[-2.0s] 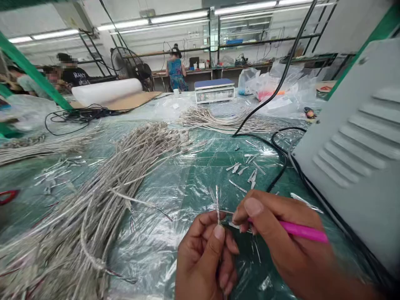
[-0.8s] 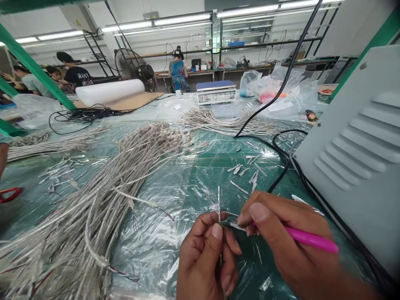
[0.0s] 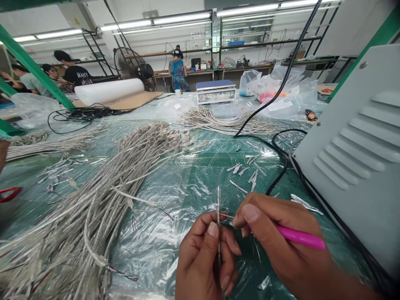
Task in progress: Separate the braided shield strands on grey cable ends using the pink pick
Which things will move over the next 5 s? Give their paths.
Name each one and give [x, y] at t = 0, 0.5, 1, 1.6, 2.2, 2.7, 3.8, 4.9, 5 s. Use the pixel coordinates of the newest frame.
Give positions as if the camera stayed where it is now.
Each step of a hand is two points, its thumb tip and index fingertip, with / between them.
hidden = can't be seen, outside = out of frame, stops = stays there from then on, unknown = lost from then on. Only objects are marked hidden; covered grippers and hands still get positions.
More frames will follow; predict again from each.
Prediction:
pink-handled metal pick: [284, 232] [284, 231] [271, 223] [255, 242] [263, 220] [312, 230] [272, 240] [247, 211] [247, 213]
grey braided shielded cable: [219, 225] [219, 226] [227, 225] [224, 233] [229, 229] [220, 226] [215, 224] [218, 223] [219, 223]
left hand: [217, 220]/[229, 219] [217, 221]/[229, 218] [229, 223]/[237, 227] [226, 219]/[237, 235] [237, 221]/[245, 238] [219, 219]/[229, 219] [215, 219]/[222, 221] [220, 220]/[225, 220] [221, 220]/[225, 220]
right hand: [244, 208]/[238, 236] [245, 204]/[239, 235] [233, 210]/[228, 220] [222, 242]/[208, 230] [231, 217]/[221, 207] [264, 207]/[251, 227] [239, 220]/[230, 238] [228, 206]/[221, 212] [227, 208]/[223, 219]

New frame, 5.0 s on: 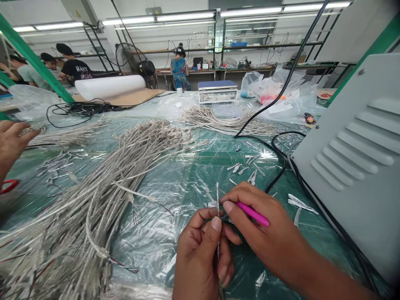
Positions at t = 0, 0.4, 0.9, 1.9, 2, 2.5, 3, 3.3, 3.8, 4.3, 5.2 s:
pink-handled metal pick: [246, 209] [278, 224] [281, 235] [267, 221] [266, 214] [273, 184] [290, 241] [279, 244] [278, 245] [280, 236] [280, 253]
grey braided shielded cable: [219, 218] [219, 219] [215, 218] [219, 223] [221, 223] [204, 229] [209, 225] stops
left hand: [221, 215]/[224, 216] [222, 215]/[224, 215] [217, 215]/[221, 215] [218, 220]/[219, 216] [226, 223]/[223, 219] [208, 230]/[209, 231] [208, 222]/[213, 225] [211, 221]/[214, 223] [213, 221]/[214, 221] [213, 222]/[213, 222] [217, 223]/[213, 219]
right hand: [227, 204]/[223, 214] [244, 202]/[236, 219] [246, 212]/[240, 231] [239, 198]/[238, 217] [241, 192]/[242, 213] [255, 168]/[256, 187] [250, 220]/[238, 235] [242, 223]/[235, 241] [242, 223]/[233, 242] [245, 209]/[240, 225] [243, 227]/[238, 249]

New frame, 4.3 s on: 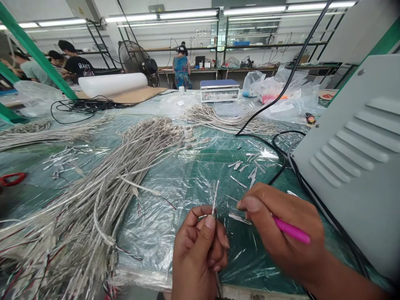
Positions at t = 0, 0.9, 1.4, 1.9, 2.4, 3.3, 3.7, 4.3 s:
pink-handled metal pick: [279, 223] [278, 237] [275, 237] [289, 184] [279, 230] [277, 236] [283, 237] [275, 235]
right hand: [246, 200]/[241, 214] [244, 215]/[239, 235] [243, 212]/[235, 228] [263, 168]/[254, 183] [245, 214]/[239, 234] [245, 211]/[238, 227] [249, 219]/[244, 237] [245, 211]/[239, 231]

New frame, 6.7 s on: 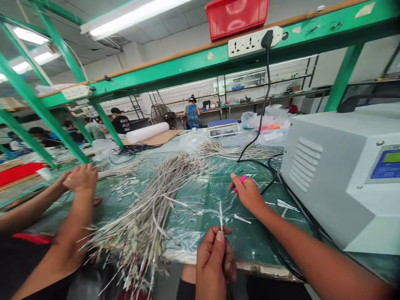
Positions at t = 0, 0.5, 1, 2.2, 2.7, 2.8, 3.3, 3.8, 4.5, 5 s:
pink-handled metal pick: [241, 181] [255, 209] [247, 208] [249, 209] [250, 210] [249, 210] [245, 211] [246, 209] [249, 209] [251, 208]
grey braided shielded cable: [222, 230] [221, 210] [220, 211] [220, 211] [221, 211] [221, 211] [222, 212] stops
left hand: [221, 227]/[230, 232] [221, 208]/[230, 213] [220, 207]/[229, 213] [222, 208]/[229, 212] [224, 207]/[229, 211] [225, 207]/[228, 211] [225, 208]/[229, 212] [224, 209]/[230, 212] [222, 210]/[230, 215] [220, 210]/[231, 215]
right hand: [229, 177]/[228, 180] [241, 202]/[231, 207] [235, 202]/[225, 207] [236, 203]/[230, 210] [237, 203]/[230, 209] [237, 203]/[230, 209] [235, 204]/[226, 209] [236, 201]/[227, 208] [237, 201]/[230, 209] [239, 201]/[232, 208]

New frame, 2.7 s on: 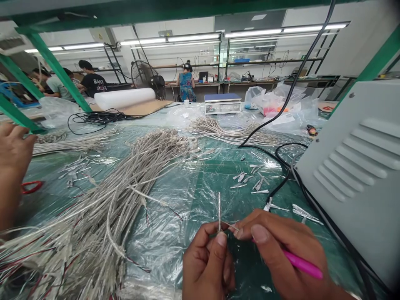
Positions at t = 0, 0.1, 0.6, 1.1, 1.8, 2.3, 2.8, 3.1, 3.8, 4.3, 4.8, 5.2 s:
pink-handled metal pick: [287, 255] [287, 256] [281, 261] [286, 260] [291, 260] [296, 256] [282, 245] [275, 239] [268, 207] [257, 214] [252, 219] [254, 219]
grey braided shielded cable: [220, 231] [220, 231] [221, 231] [220, 230] [220, 233] [220, 235] [222, 237] [215, 229] [231, 235] [224, 231] [223, 232] [220, 233]
left hand: [228, 230]/[231, 228] [228, 229]/[230, 227] [229, 229]/[231, 229] [226, 229]/[233, 229] [221, 229]/[233, 234] [218, 228]/[235, 237] [230, 238]/[237, 238] [217, 229]/[235, 235] [231, 234]/[248, 256] [225, 231]/[242, 250] [229, 232]/[239, 245] [223, 233]/[232, 238]
right hand: [254, 230]/[242, 242] [255, 230]/[242, 243] [253, 234]/[236, 246] [257, 231]/[240, 246] [260, 230]/[245, 247] [262, 228]/[249, 244] [249, 222]/[241, 235] [247, 216]/[244, 237] [243, 209]/[240, 188] [233, 217]/[229, 204] [236, 228]/[233, 234] [235, 229]/[235, 237]

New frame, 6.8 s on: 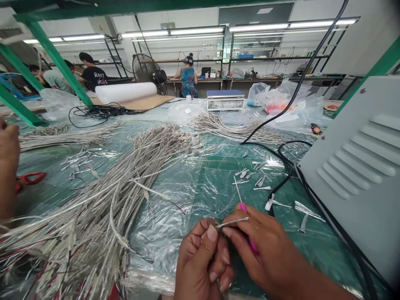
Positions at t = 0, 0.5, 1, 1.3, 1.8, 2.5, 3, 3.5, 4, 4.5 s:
pink-handled metal pick: [244, 211] [242, 211] [241, 209] [243, 208] [239, 211] [239, 215] [246, 206] [254, 209] [259, 199] [260, 198]
grey braided shielded cable: [217, 227] [211, 223] [204, 221] [203, 220] [202, 220] [200, 220] [196, 221] [199, 220] [231, 235] [230, 234]
left hand: [217, 226]/[220, 235] [204, 218]/[218, 232] [198, 218]/[210, 223] [198, 218]/[206, 233] [197, 217]/[206, 235] [198, 219]/[203, 233] [195, 220]/[198, 235] [196, 219]/[202, 232] [235, 236]/[236, 238] [238, 238]/[233, 241]
right hand: [230, 230]/[222, 238] [224, 231]/[225, 245] [225, 234]/[226, 243] [225, 231]/[230, 243] [224, 235]/[229, 247] [227, 234]/[233, 251] [231, 221]/[225, 227] [233, 213]/[228, 209] [234, 216]/[232, 227] [235, 215]/[238, 230]

